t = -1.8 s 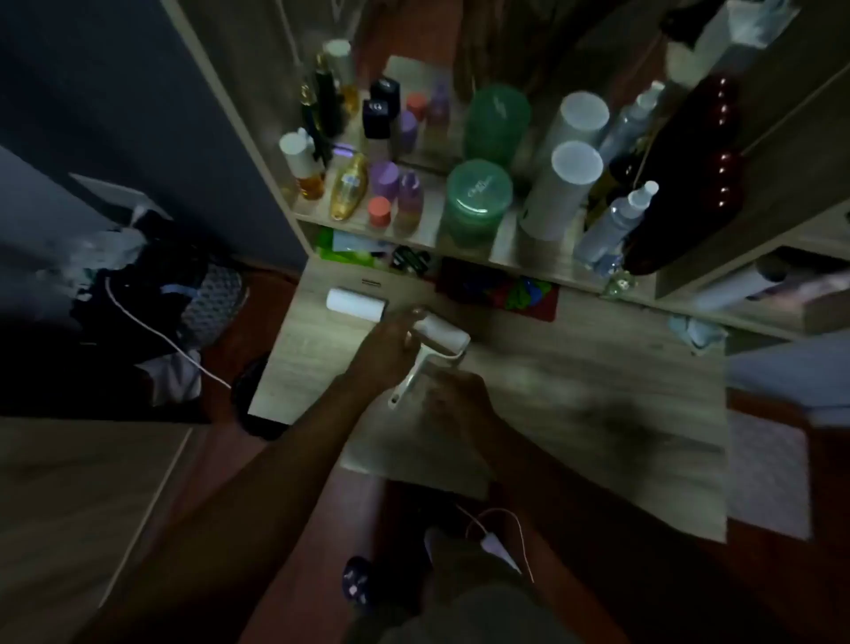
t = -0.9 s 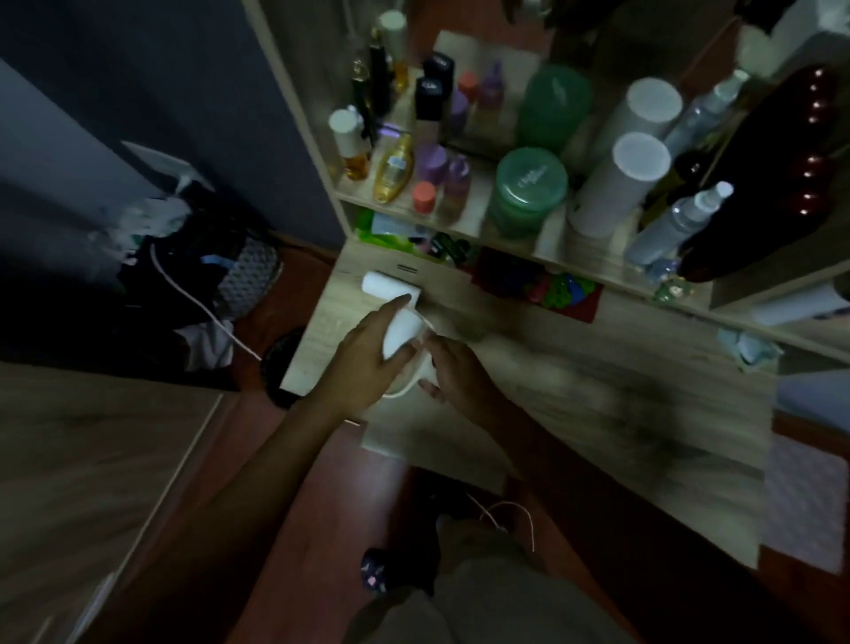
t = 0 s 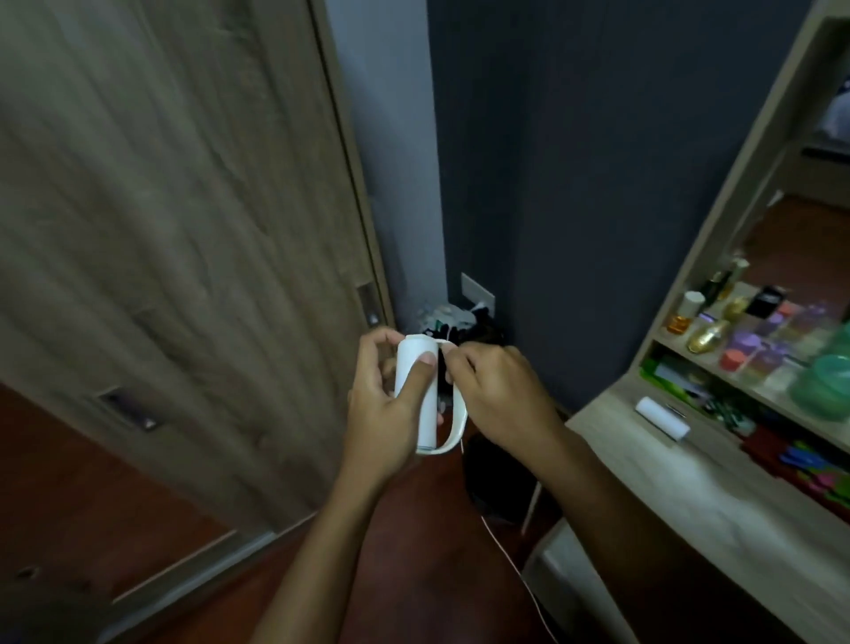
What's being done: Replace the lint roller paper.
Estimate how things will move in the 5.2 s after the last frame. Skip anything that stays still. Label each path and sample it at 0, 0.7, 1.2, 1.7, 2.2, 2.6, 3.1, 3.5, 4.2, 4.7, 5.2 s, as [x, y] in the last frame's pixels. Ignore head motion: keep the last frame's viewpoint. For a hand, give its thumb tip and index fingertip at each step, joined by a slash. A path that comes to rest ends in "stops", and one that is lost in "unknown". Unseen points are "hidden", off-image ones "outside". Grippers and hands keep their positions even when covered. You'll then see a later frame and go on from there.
white lint roller handle: [460, 402] [505, 368] [626, 297] [645, 304] [695, 381] [739, 467] [752, 485] [792, 448] stops
thin white lint paper roll: [417, 389] [453, 359] [572, 295] [592, 298] [638, 345] [669, 398] [671, 423] [670, 431] [661, 440] [658, 448] [653, 447]
round white roller end cap: hidden hidden hidden hidden [634, 378] [661, 424] [660, 449] [657, 456] [644, 460] [638, 467] [632, 466]
left hand: [429, 352]/[409, 337] [462, 319]/[444, 313] [575, 265]/[552, 260] [591, 274]/[573, 273] [642, 322]/[628, 326] [679, 376]/[665, 376] [682, 401]/[668, 402] [695, 406]/[665, 420] [667, 420]/[672, 439] [672, 431]/[655, 436] [667, 431]/[650, 436]
right hand: [448, 343]/[454, 383] [498, 315]/[492, 357] [600, 268]/[590, 304] [623, 290]/[611, 317] [674, 394]/[682, 397] [735, 474]/[721, 475] [750, 484]/[744, 503] [697, 419]/[688, 424] [668, 419]/[662, 423] [670, 432]/[663, 429] [673, 435]/[662, 432]

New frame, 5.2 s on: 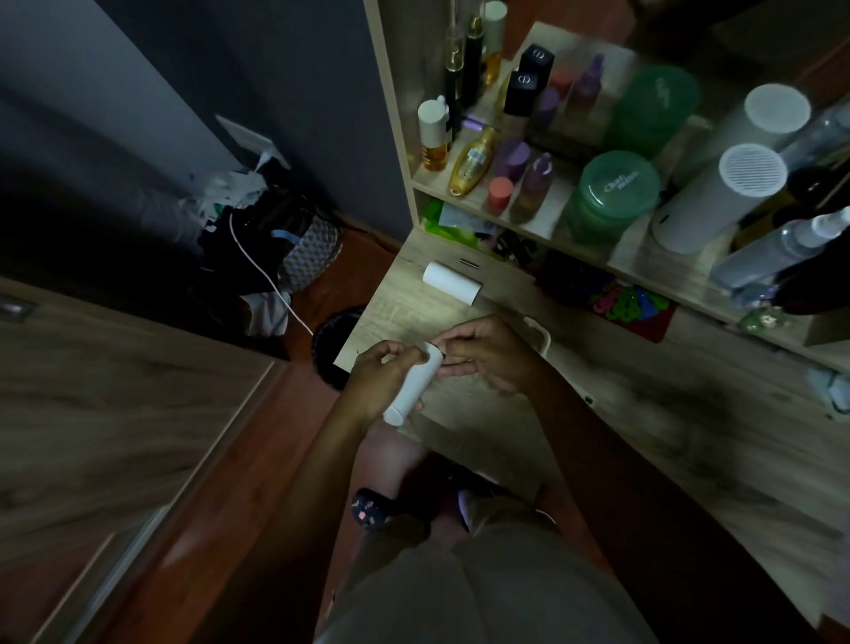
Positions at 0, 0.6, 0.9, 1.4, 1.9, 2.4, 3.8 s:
thin white lint paper roll: [413, 384] [415, 386] [420, 386] [430, 381] [439, 378] [405, 370] [416, 324]
round white roller end cap: [434, 348] [436, 349] [442, 348] [450, 343] [443, 336] [432, 303] [470, 326]
round white roller end cap: [393, 418] [395, 422] [400, 421] [412, 411] [420, 406] [393, 402] [440, 352]
left hand: [428, 354]/[415, 360] [429, 357]/[416, 362] [434, 359]/[424, 365] [447, 352]/[433, 360] [457, 352]/[445, 355] [410, 341]/[407, 352] [409, 305]/[400, 304]
right hand: [442, 346]/[431, 345] [443, 345]/[434, 347] [450, 347]/[442, 346] [458, 350]/[453, 348] [465, 340]/[460, 342] [436, 332]/[430, 311] [439, 352]/[435, 347]

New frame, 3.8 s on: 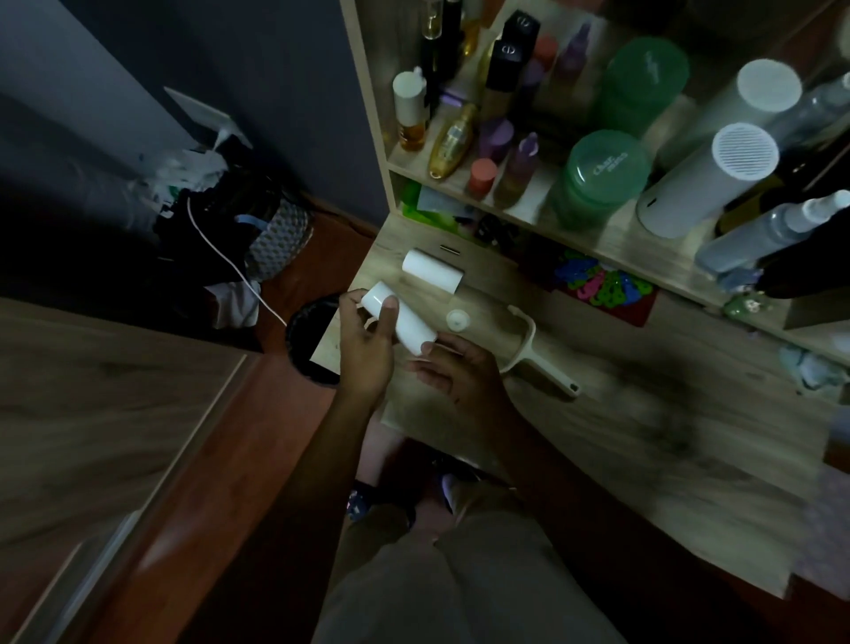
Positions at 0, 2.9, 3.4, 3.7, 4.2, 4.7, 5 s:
thin white lint paper roll: [400, 319] [327, 367] [335, 367] [344, 354] [344, 354] hidden hidden
round white roller end cap: [426, 348] hidden hidden hidden [479, 342] stops
right hand: [425, 347]/[420, 342] [322, 373]/[333, 367] [335, 375]/[344, 364] [306, 378]/[309, 371] [289, 337]/[286, 326] [468, 335]/[473, 325] [459, 334]/[468, 316]

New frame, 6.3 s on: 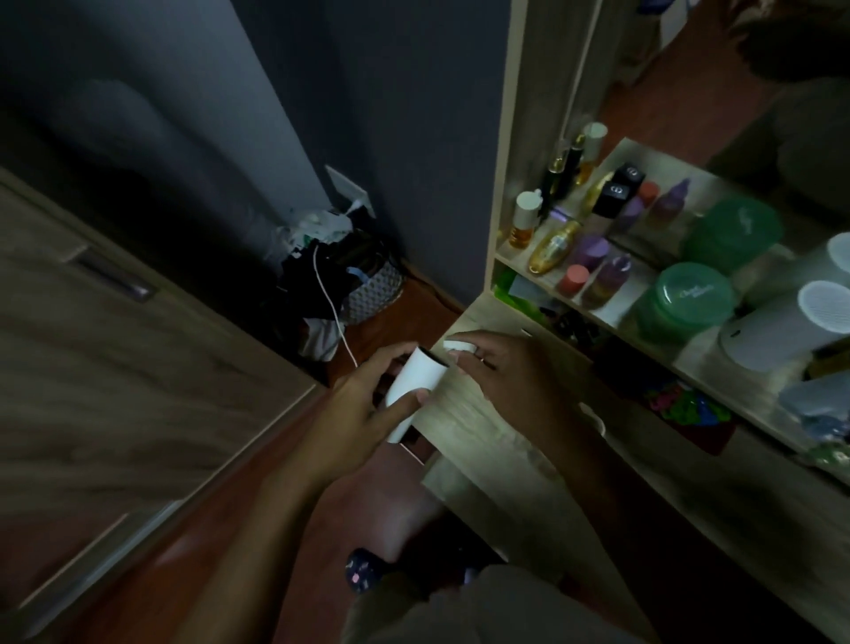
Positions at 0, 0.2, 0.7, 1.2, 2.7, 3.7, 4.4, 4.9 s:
thick white lint paper roll: [413, 392] [394, 391] [361, 373] [347, 386] [376, 364] [293, 342] [289, 343] [298, 329]
round white roller end cap: [460, 347] [427, 352] [369, 327] [351, 331] [349, 323] hidden hidden hidden
round white roller end cap: [537, 422] [537, 422] [537, 422] [537, 422] hidden [351, 374] [325, 397] [331, 384]
left hand: [426, 390]/[419, 343] [403, 386]/[393, 332] [359, 373]/[344, 314] [345, 384]/[319, 314] [355, 344]/[344, 340] [237, 334]/[237, 324] [233, 335]/[228, 316] [244, 319]/[239, 296]
right hand: [460, 354]/[448, 338] [436, 354]/[416, 330] [380, 330]/[363, 300] [360, 334]/[338, 310] [539, 419]/[536, 413] [334, 398]/[320, 358] [304, 406]/[298, 374] [313, 403]/[332, 376]

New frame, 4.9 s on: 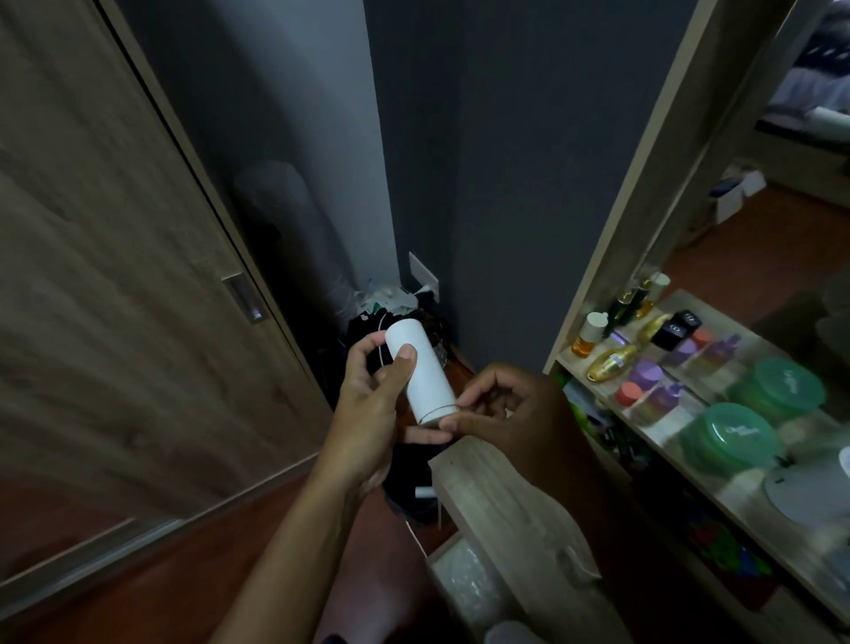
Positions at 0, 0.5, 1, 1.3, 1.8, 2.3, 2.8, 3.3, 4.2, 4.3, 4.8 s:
white lint roller handle: [582, 568] [582, 568] [582, 568] [582, 568] [582, 568] [582, 568] [582, 568] [582, 568] [566, 475] [550, 461] [470, 428]
thick white lint paper roll: [421, 370] [427, 370] [398, 344] [404, 341] [410, 346] [424, 349] [458, 371] [504, 433] [446, 412] [429, 406] [393, 396]
round white roller end cap: [440, 418] [447, 416] [436, 383] [444, 383] [438, 396] [450, 398] [472, 420] [503, 480] [454, 459] [439, 454] [407, 454]
left hand: [412, 350]/[403, 334] [418, 350]/[406, 334] [386, 329]/[360, 317] [394, 325]/[362, 311] [404, 334]/[376, 309] [416, 336]/[396, 309] [455, 356]/[437, 329] [510, 427]/[495, 395] [448, 401]/[431, 373] [432, 393]/[416, 366] [389, 383]/[375, 347]
right hand: [446, 421]/[465, 405] [453, 418]/[467, 400] [438, 398]/[453, 363] [430, 392]/[451, 350] [427, 404]/[448, 357] [457, 394]/[462, 370] [494, 416]/[492, 398] [576, 515]/[587, 509] [545, 464]/[541, 464] [528, 420]/[523, 447] [457, 375]/[479, 409]

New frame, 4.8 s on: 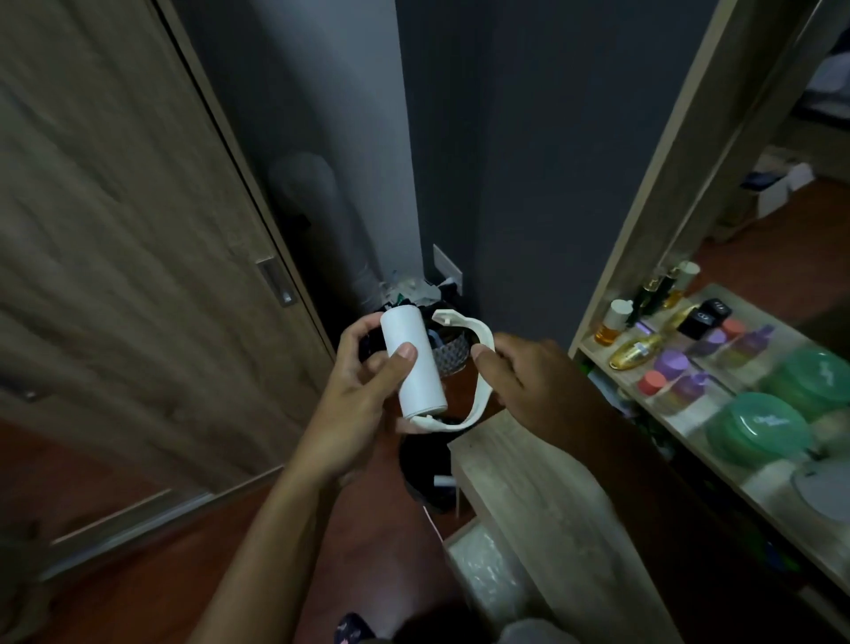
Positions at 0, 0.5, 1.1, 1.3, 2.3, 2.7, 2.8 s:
white lint roller handle: [485, 374] [484, 366] [489, 358] [491, 347] [480, 329] [459, 313] [456, 309]
thick white lint paper roll: [414, 361] [417, 359] [428, 372] [431, 363] [437, 354] [425, 344] [421, 335]
left hand: [410, 348]/[398, 315] [414, 353]/[405, 312] [431, 366]/[413, 303] [433, 365]/[421, 294] [449, 355]/[425, 287] [427, 348]/[401, 235] [421, 329]/[379, 225]
right hand: [475, 343]/[496, 378] [476, 337]/[490, 367] [484, 325]/[491, 357] [493, 317]/[499, 351] [490, 311]/[494, 336] [477, 306]/[486, 339] [471, 297]/[479, 329]

